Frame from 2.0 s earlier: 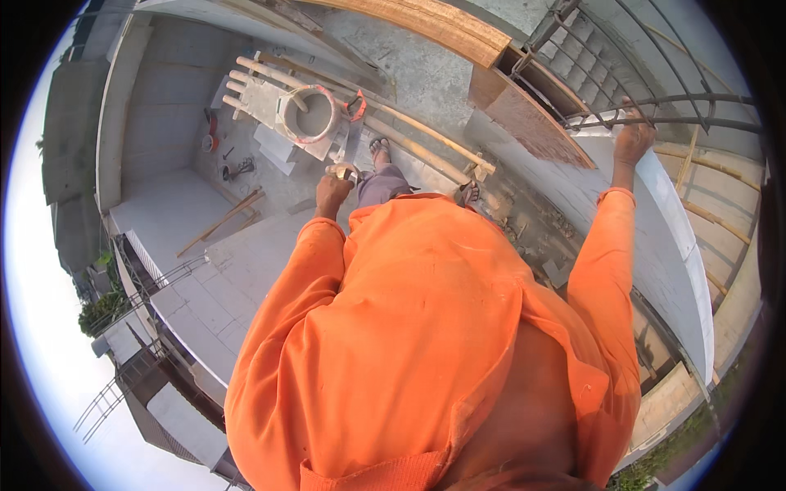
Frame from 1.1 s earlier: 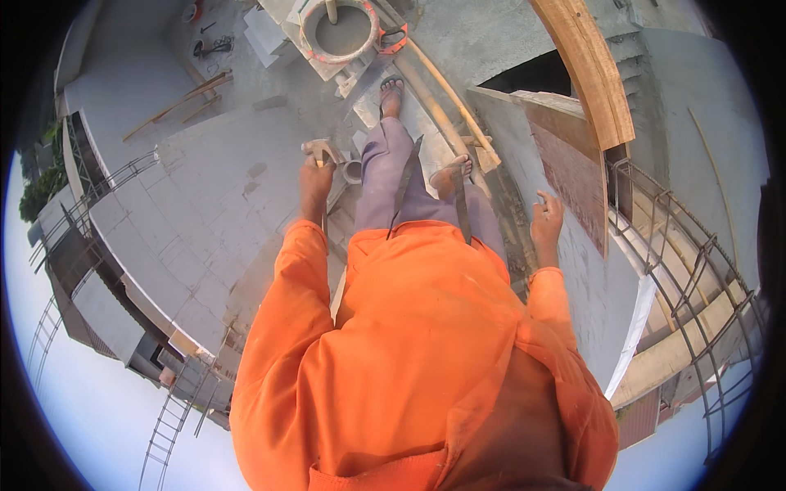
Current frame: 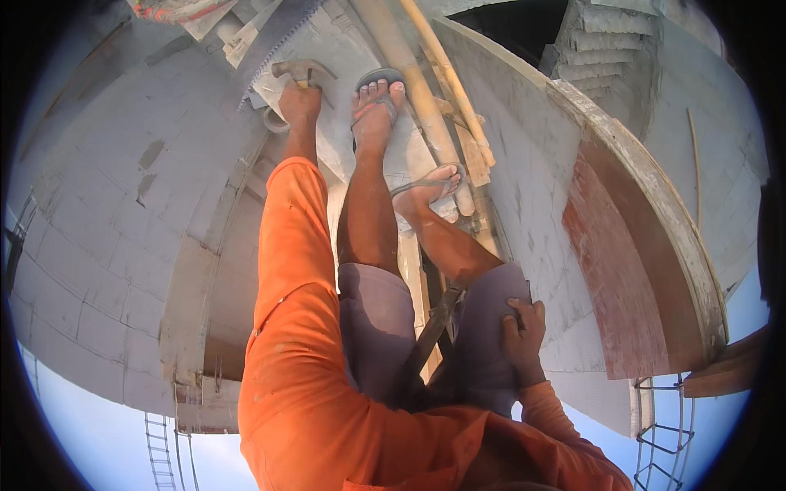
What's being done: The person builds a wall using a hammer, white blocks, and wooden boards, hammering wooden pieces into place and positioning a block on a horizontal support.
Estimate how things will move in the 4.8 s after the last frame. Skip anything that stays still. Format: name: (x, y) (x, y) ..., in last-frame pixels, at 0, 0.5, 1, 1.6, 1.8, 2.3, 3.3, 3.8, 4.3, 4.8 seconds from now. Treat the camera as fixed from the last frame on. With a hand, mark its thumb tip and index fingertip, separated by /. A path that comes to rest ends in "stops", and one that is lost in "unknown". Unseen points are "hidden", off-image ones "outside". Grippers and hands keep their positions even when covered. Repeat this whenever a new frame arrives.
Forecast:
claw hammer with wooden handle: (302, 83) (306, 80) (300, 86) (311, 88) (340, 158) (562, 446) (521, 430) (541, 439) (596, 438) (599, 422)
left hand: (315, 88)/(301, 88) (311, 85)/(301, 83) (310, 90)/(296, 89) (317, 97)/(306, 91) (364, 166)/(359, 154) (569, 435)/(576, 430) (543, 427)/(529, 415) (558, 440)/(547, 424) (607, 439)/(606, 424) (610, 424)/(605, 414)
right hand: (513, 318)/(513, 303) (514, 315)/(515, 300) (502, 318)/(504, 302) (487, 323)/(491, 307) (494, 340)/(494, 329) (545, 439)/(552, 422) (678, 433)/(678, 421) (668, 443)/(669, 428) (655, 430)/(658, 414) (652, 417)/(652, 401)

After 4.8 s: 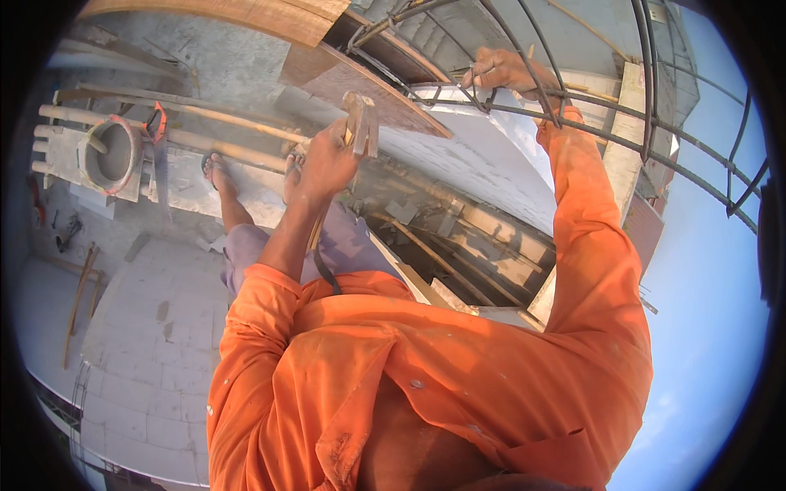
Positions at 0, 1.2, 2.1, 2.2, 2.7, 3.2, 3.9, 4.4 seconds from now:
claw hammer with wooden handle: (349, 145) (398, 109) (335, 165) (334, 166) (347, 156) (317, 145) (357, 120) (389, 102)
left hand: (363, 133)/(358, 138) (417, 93)/(410, 91) (344, 158)/(342, 161) (342, 157)/(339, 163) (359, 155)/(347, 150) (329, 151)/(323, 154) (368, 129)/(360, 127) (391, 98)/(393, 113)
right hand: (475, 81)/(471, 83) (482, 48)/(479, 58) (432, 46)/(432, 52) (429, 56)/(433, 63) (442, 88)/(445, 88) (450, 96)/(450, 94) (456, 91)/(455, 87) (463, 88)/(457, 87)

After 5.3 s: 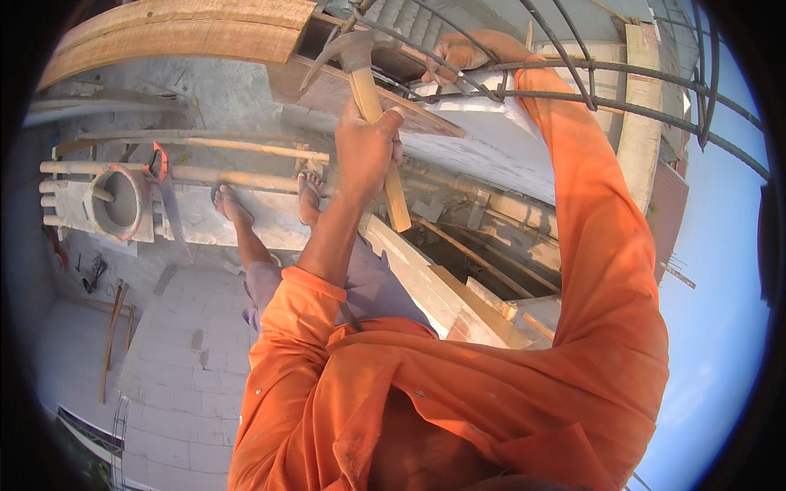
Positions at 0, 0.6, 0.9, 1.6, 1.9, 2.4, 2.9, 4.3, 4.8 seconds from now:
claw hammer with wooden handle: (368, 101) (401, 82) (422, 71) (415, 65) (415, 69) (413, 72) (415, 84) (385, 94) (370, 108)
left hand: (399, 113)/(387, 112) (430, 83)/(415, 75) (446, 71)/(431, 59) (443, 74)/(433, 64) (442, 75)/(428, 62) (443, 76)/(428, 61) (440, 81)/(425, 66) (400, 86)/(396, 103) (380, 96)/(390, 124)
right hand: (453, 82)/(443, 79) (447, 78)/(437, 73) (441, 42)/(437, 39) (631, 123)/(590, 76) (591, 104)/(588, 84) (539, 102)/(560, 94) (541, 107)/(563, 97) (534, 107)/(559, 91) (533, 106)/(558, 90)

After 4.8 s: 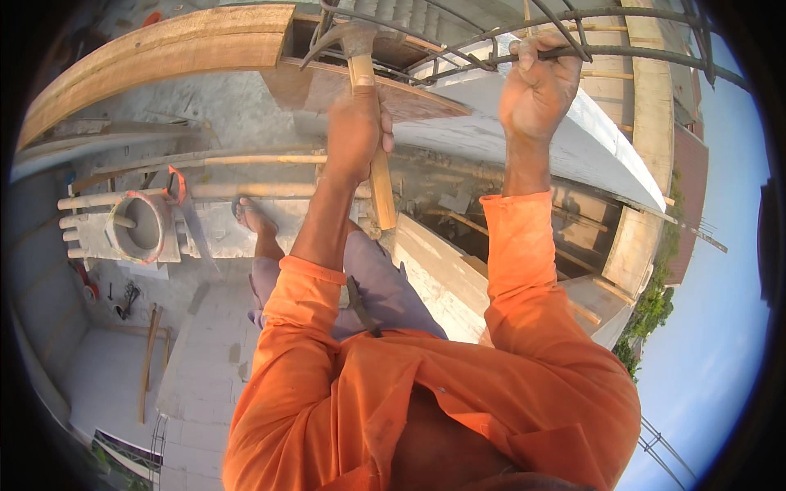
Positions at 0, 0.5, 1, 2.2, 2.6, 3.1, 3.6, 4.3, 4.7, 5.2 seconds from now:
claw hammer with wooden handle: (365, 92) (367, 92) (363, 95) (381, 104) (376, 96) (394, 99) (400, 104) (352, 125) (233, 136) (173, 97)
left hand: (372, 78)/(389, 105) (368, 83)/(390, 106) (374, 83)/(393, 109) (374, 90)/(388, 118) (377, 84)/(389, 113) (396, 87)/(403, 119) (403, 92)/(409, 121) (370, 124)/(364, 145) (251, 129)/(250, 143) (197, 82)/(199, 97)
right hand: (529, 61)/(550, 40) (523, 59)/(546, 35) (521, 62)/(543, 38) (519, 67)/(541, 36) (521, 57)/(534, 38) (522, 62)/(536, 35) (515, 65)/(532, 33) (503, 53)/(501, 26) (508, 52)/(492, 20) (511, 54)/(495, 18)

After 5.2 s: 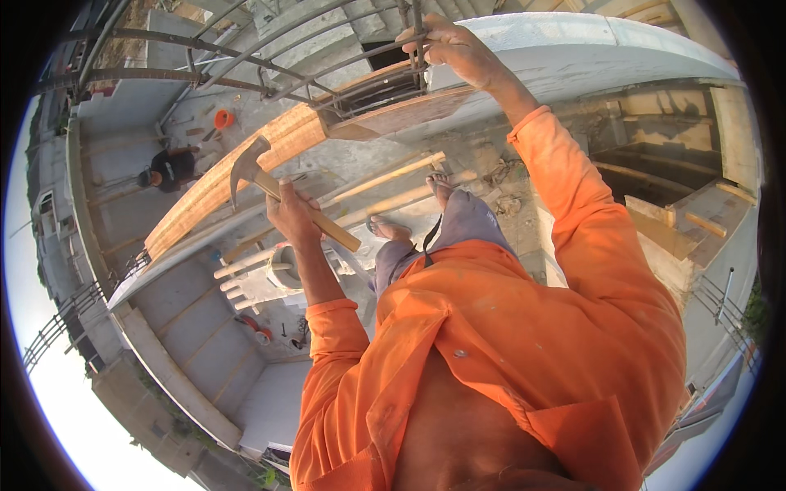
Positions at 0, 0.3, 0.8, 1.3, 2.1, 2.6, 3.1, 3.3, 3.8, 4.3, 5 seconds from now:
claw hammer with wooden handle: (278, 191) (277, 198) (300, 233) (368, 204) (422, 108) (448, 56) (462, 22) (464, 22) (470, 135) (392, 248) hidden
left hand: (285, 180)/(291, 185) (284, 187)/(290, 191) (315, 227)/(314, 236) (384, 214)/(368, 223) (437, 121)/(420, 120) (462, 71)/(453, 60) (470, 43)/(457, 37) (470, 42)/(458, 30) (467, 141)/(461, 122) (398, 262)/(392, 263) (397, 277)/(390, 282)
right hand: (428, 55)/(401, 40) (437, 48)/(408, 36) (493, 8)/(497, 6) (511, 6)/(520, 17) (504, 17)/(502, 12) (500, 20)/(512, 33) (502, 22)/(512, 34) (502, 22)/(511, 31) (504, 17)/(512, 28) stops

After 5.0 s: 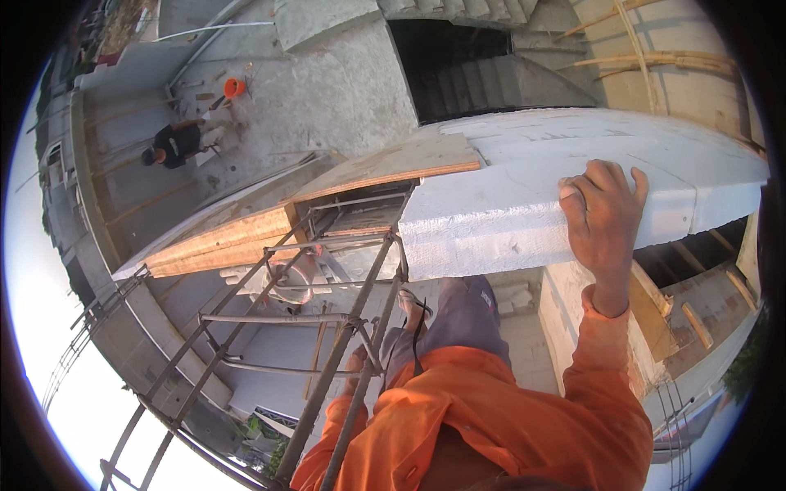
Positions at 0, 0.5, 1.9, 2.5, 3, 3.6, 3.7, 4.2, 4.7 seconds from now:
claw hammer with wooden handle: hidden hidden (360, 332) (351, 321) (340, 323) (350, 338) (350, 337) (350, 339) (359, 339)
left hand: (378, 355)/(373, 353) (379, 358)/(373, 358) (364, 345)/(359, 350) (355, 335)/(350, 338) (346, 341)/(343, 340) (351, 363)/(349, 363) (353, 361)/(351, 361) (358, 357)/(357, 358) (367, 359)/(367, 361)
right hand: (572, 189)/(575, 195) (569, 191)/(573, 188) (567, 181)/(571, 187) (586, 190)/(595, 179) (497, 223)/(494, 223) (477, 179)/(473, 183) (477, 173)/(473, 175) (460, 224)/(460, 226) (457, 250)/(462, 246)

